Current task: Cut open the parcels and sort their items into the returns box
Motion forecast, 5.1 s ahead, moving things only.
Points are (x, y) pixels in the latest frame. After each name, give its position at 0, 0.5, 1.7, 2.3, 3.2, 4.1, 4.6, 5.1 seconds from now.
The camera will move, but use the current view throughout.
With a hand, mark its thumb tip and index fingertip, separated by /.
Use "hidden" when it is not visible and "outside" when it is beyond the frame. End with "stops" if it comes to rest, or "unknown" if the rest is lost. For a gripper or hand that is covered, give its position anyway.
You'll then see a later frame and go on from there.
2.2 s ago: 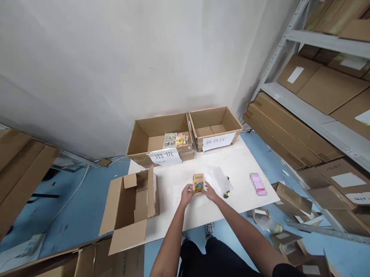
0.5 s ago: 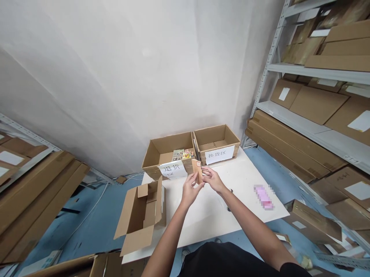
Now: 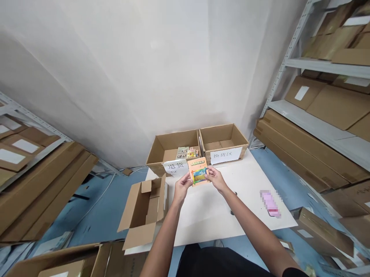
small orange picture box: (198, 171) (187, 156) (193, 153) (193, 153) (193, 153) hidden hidden hidden
white packing wrap: hidden hidden (208, 199) (204, 195) (137, 220) (255, 222) outside hidden
open cardboard box: (145, 209) (145, 209) (145, 209) (145, 209) (159, 205) (245, 198) (322, 250) outside
left hand: (193, 179)/(192, 171) (173, 155)/(172, 152) unknown
right hand: (204, 175)/(203, 167) (185, 153)/(185, 148) (221, 208)/(221, 201) (205, 201)/(206, 202) (148, 228)/(148, 220) (262, 262)/(263, 262) outside outside

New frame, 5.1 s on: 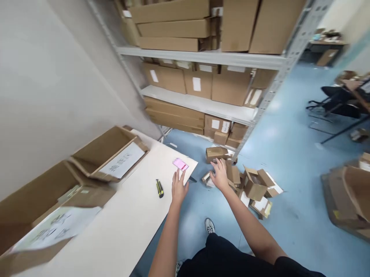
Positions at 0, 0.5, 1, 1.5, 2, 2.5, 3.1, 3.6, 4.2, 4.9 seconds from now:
left hand: (186, 181)/(185, 170) (111, 268)/(92, 261) outside unknown
right hand: (212, 172)/(210, 163) (133, 238)/(118, 229) outside unknown

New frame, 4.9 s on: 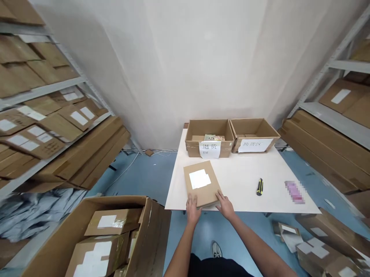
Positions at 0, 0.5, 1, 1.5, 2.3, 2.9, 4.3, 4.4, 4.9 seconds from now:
taped cardboard parcel with white labels: (202, 183) (206, 174) (218, 164) (222, 165) (230, 174) (230, 174) (232, 172) (232, 172) (233, 167)
black and yellow utility knife: (260, 186) (260, 186) (260, 186) (260, 186) (258, 182) (226, 159) (266, 187) (263, 186) (254, 156)
left hand: (200, 207)/(196, 194) (211, 195)/(207, 182) (221, 173)/(219, 160) (225, 170)/(217, 156) (233, 181)/(224, 164) (232, 180)/(225, 164) (230, 175)/(225, 163) (230, 174)/(225, 164) (236, 177)/(226, 169)
right hand: (218, 206)/(214, 193) (223, 192)/(222, 179) (233, 176)/(236, 171) (238, 173)/(237, 169) (255, 182)/(258, 181) (227, 161)/(224, 155) (265, 192)/(265, 185) (255, 186)/(267, 182) (247, 160)/(257, 153)

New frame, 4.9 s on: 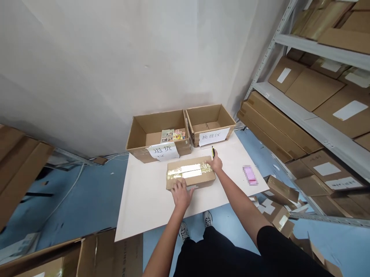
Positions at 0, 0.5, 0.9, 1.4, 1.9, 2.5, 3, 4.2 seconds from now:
taped cardboard parcel with white labels: (190, 173) (191, 174) (191, 174) (193, 174) (194, 174) (204, 170) (193, 172) (191, 174)
black and yellow utility knife: (213, 154) (220, 162) (217, 162) (222, 168) (217, 170) (212, 149) (219, 169) (219, 167)
left hand: (193, 186)/(183, 178) (197, 177)/(191, 168) unknown
right hand: (206, 161)/(216, 150) (221, 165)/(219, 159) (217, 165)/(215, 160) (223, 172)/(219, 166) (210, 173)/(217, 165) (209, 155)/(215, 146) (211, 176)/(219, 166) (217, 166)/(215, 161)

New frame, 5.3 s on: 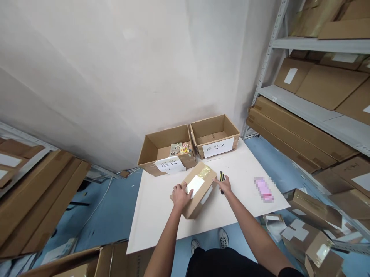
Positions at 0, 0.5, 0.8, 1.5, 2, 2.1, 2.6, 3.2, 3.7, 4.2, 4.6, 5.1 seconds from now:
taped cardboard parcel with white labels: (197, 189) (195, 192) (175, 195) (167, 197) (155, 206) (155, 207) (165, 202) (163, 204) (164, 203) (165, 200) (163, 201) (183, 188)
black and yellow utility knife: (222, 182) (216, 189) (205, 198) (175, 205) (163, 208) (165, 206) (158, 180) (156, 184) (161, 192) (175, 225) (187, 205) (205, 166)
left hand: (191, 189)/(186, 183) (186, 201)/(180, 193) (157, 208)/(157, 201) (166, 212)/(166, 204) (157, 199)/(154, 185) (162, 200)/(159, 183) (165, 200)/(158, 184) (158, 206)/(155, 185) (158, 206)/(155, 185) (158, 204)/(155, 184) (157, 199)/(152, 187) (181, 202)/(172, 194)
right hand: (214, 177)/(222, 174) (214, 183)/(215, 187) (201, 193)/(203, 196) (170, 201)/(173, 201) (159, 203)/(164, 203) (160, 202)/(166, 198) (159, 185)/(157, 175) (157, 190)/(157, 181) (158, 203)/(160, 192) (179, 242)/(176, 226) (180, 209)/(191, 197) (198, 172)/(205, 163)

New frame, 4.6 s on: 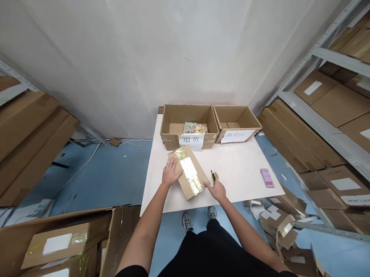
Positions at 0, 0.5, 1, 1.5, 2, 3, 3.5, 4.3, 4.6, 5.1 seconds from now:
taped cardboard parcel with white labels: (189, 172) (209, 163) (208, 162) (208, 163) (208, 164) (213, 164) (208, 168) (210, 161) (210, 163) (211, 164)
black and yellow utility knife: (213, 178) (229, 148) (233, 159) (237, 165) (242, 169) (227, 171) (227, 151) (233, 164) (236, 169) (236, 167)
left hand: (183, 169)/(177, 156) (209, 174)/(198, 166) (213, 167)/(206, 159) unknown
right hand: (207, 181)/(216, 172) (222, 152)/(228, 145) (234, 158)/(231, 154) (236, 164)/(232, 160) (241, 167)/(238, 164) (221, 171)/(228, 166) (222, 156)/(226, 148) unknown

